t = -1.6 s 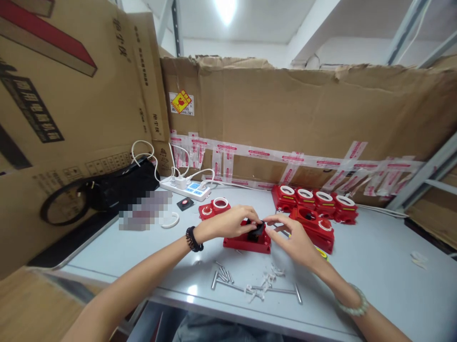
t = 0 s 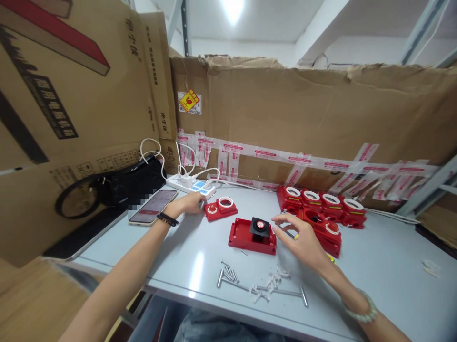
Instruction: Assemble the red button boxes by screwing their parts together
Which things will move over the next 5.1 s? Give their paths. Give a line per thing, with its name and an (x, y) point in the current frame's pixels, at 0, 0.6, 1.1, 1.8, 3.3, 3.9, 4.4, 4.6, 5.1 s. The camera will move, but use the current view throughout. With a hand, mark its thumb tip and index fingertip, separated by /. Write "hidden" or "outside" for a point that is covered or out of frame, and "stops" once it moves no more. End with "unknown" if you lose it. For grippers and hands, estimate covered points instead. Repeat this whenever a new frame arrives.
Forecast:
red box lid with white ring: (221, 208) (221, 208) (221, 208) (221, 208) (258, 217) (255, 227) stops
left hand: (200, 209)/(207, 204) (201, 203)/(204, 195) (254, 230)/(268, 219) (258, 231)/(270, 222) (252, 231)/(261, 203) (249, 242)/(261, 214) (249, 245)/(263, 216) (250, 247)/(261, 217) (257, 248)/(262, 220)
right hand: (275, 227)/(273, 223) (276, 228)/(274, 220) (263, 235)/(260, 217) (263, 235)/(263, 214) (281, 223)/(279, 207) (264, 242)/(260, 226) (265, 241)/(261, 229) stops

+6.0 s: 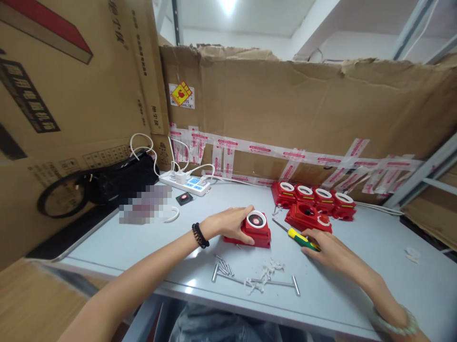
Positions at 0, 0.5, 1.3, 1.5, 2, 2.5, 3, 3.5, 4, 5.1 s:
green and yellow screwdriver: (298, 237) (325, 234) (262, 243) (265, 242) (312, 216) (302, 205) (301, 205) (302, 205) (302, 205) (288, 201)
right hand: (303, 247)/(300, 238) (321, 232)/(320, 227) (258, 242)/(259, 243) (264, 241)/(265, 242) (309, 208)/(314, 214) (299, 197)/(302, 203) (299, 198)/(301, 203) (300, 198)/(302, 203) (300, 197)/(301, 202) (284, 196)/(288, 200)

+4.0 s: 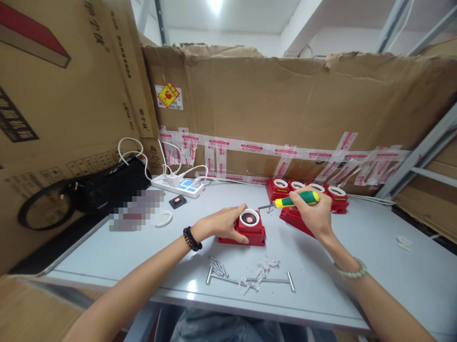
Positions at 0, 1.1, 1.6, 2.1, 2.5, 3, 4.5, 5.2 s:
green and yellow screwdriver: (290, 200) (276, 198) (272, 195) (270, 191) (264, 188) (266, 189) (262, 189) (265, 188)
right hand: (291, 193)/(293, 197) (275, 193)/(279, 197) (270, 194)/(272, 196) (266, 184)/(273, 188) (256, 171)/(258, 166) (261, 178)/(260, 179) (260, 173)/(255, 171) (263, 173)/(269, 173)

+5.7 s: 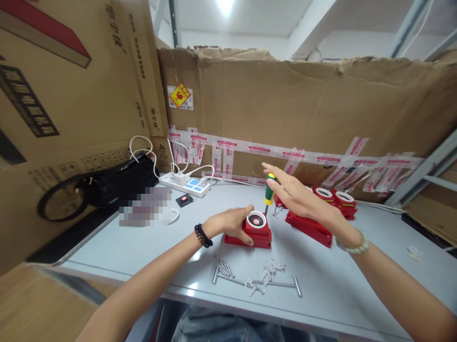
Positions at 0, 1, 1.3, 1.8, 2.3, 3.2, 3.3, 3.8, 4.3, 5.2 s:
right hand: (270, 179)/(263, 167) (266, 177)/(273, 181) (266, 178)/(270, 183) (267, 181)/(265, 180) (272, 182)/(263, 177) (270, 183)/(267, 182) (267, 183)/(267, 182) (265, 174)/(273, 180) (267, 180)/(269, 182) (273, 166)/(279, 174)

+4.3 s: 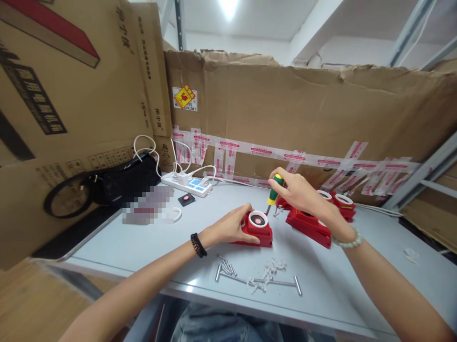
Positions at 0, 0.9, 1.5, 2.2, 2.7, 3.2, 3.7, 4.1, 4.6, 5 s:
green and yellow screwdriver: (274, 192) (276, 188) (261, 243) (287, 225) (305, 211) (303, 210) (302, 211) (302, 211) (300, 212) (293, 208)
small silver screw: hidden hidden (236, 276) (252, 250) (272, 232) (271, 232) (270, 232) (270, 233) (270, 234) hidden
right hand: (270, 181)/(272, 183) (276, 168)/(282, 175) (262, 223)/(264, 229) (295, 203)/(297, 208) (313, 191)/(315, 198) (312, 190)/(314, 197) (310, 191)/(312, 198) (311, 192)/(313, 198) (306, 193)/(309, 201) (293, 192)/(299, 199)

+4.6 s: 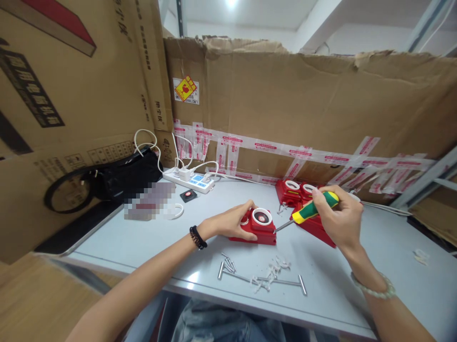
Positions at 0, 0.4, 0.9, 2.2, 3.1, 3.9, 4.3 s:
green and yellow screwdriver: (307, 211) (300, 206) (302, 209) (287, 207) (287, 205) (286, 207) (287, 210)
right hand: (315, 191)/(318, 199) (300, 189)/(307, 197) (306, 189)/(309, 199) (290, 195)/(280, 182) (282, 188)/(289, 186) (281, 190)/(291, 197) (293, 205)/(278, 192)

